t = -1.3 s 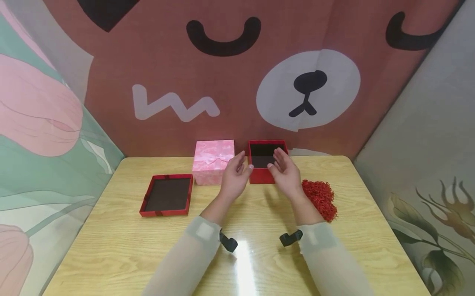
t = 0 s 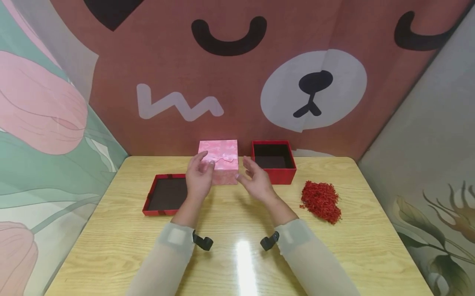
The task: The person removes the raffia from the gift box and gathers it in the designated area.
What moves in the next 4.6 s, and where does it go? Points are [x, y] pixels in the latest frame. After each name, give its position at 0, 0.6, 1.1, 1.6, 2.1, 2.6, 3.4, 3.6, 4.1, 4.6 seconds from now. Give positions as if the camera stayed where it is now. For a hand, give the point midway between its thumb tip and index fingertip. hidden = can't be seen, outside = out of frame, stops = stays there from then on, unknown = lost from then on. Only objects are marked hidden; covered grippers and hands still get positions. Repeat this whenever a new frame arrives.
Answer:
pink gift box lid with bow: [219, 155] [218, 156] [218, 155] [221, 159] [222, 164] [223, 171] [228, 187] [229, 190] [237, 197] [242, 200]
pink gift box base: [224, 178] [219, 178] [220, 178] [222, 182] [222, 187] [221, 197] [226, 215] [227, 219] [236, 227] [240, 231]
left hand: [212, 157] [203, 162] [203, 163] [205, 167] [208, 173] [209, 182] [212, 198] [214, 202] [220, 211] [224, 216]
right hand: [242, 166] [237, 165] [236, 164] [239, 167] [241, 173] [244, 181] [251, 198] [253, 202] [260, 212] [266, 216]

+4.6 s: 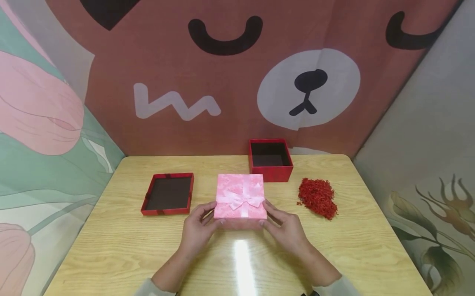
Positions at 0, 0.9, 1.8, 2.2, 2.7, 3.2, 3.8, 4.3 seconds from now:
pink gift box lid with bow: [240, 197] [242, 190] [240, 183] [237, 180] [228, 188] [216, 192] [197, 199] [183, 207]
pink gift box base: [240, 224] [249, 203] stops
left hand: [222, 214] [224, 207] [216, 201] [211, 200] [202, 198] [190, 201] [174, 214] [159, 221]
right hand: [264, 213] [267, 206] [267, 200] [269, 199] [261, 202] [243, 211] [225, 216] [211, 222]

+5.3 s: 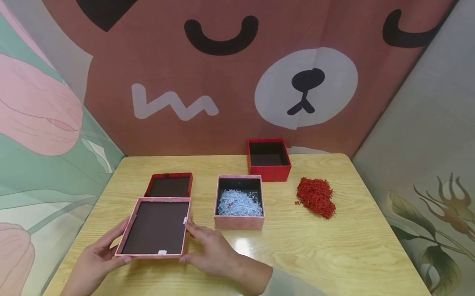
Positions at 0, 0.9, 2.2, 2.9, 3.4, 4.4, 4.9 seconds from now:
pink gift box lid with bow: [156, 227] [149, 242] stops
left hand: [132, 239] [127, 252] [128, 256] [139, 236] [156, 228] [201, 214] [215, 208]
right hand: [183, 241] [174, 253] [178, 251] [185, 241] [195, 229] [223, 204] [230, 197]

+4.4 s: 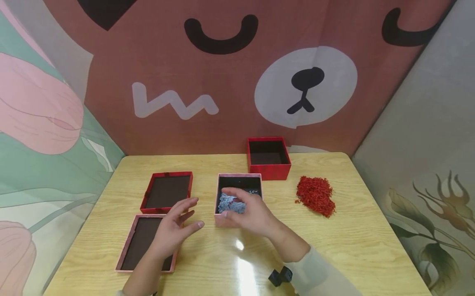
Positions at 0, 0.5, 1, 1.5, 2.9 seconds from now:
left hand: [202, 212] [215, 206] [224, 205] stops
right hand: [224, 203] [230, 195] [230, 196] [226, 197] [228, 202]

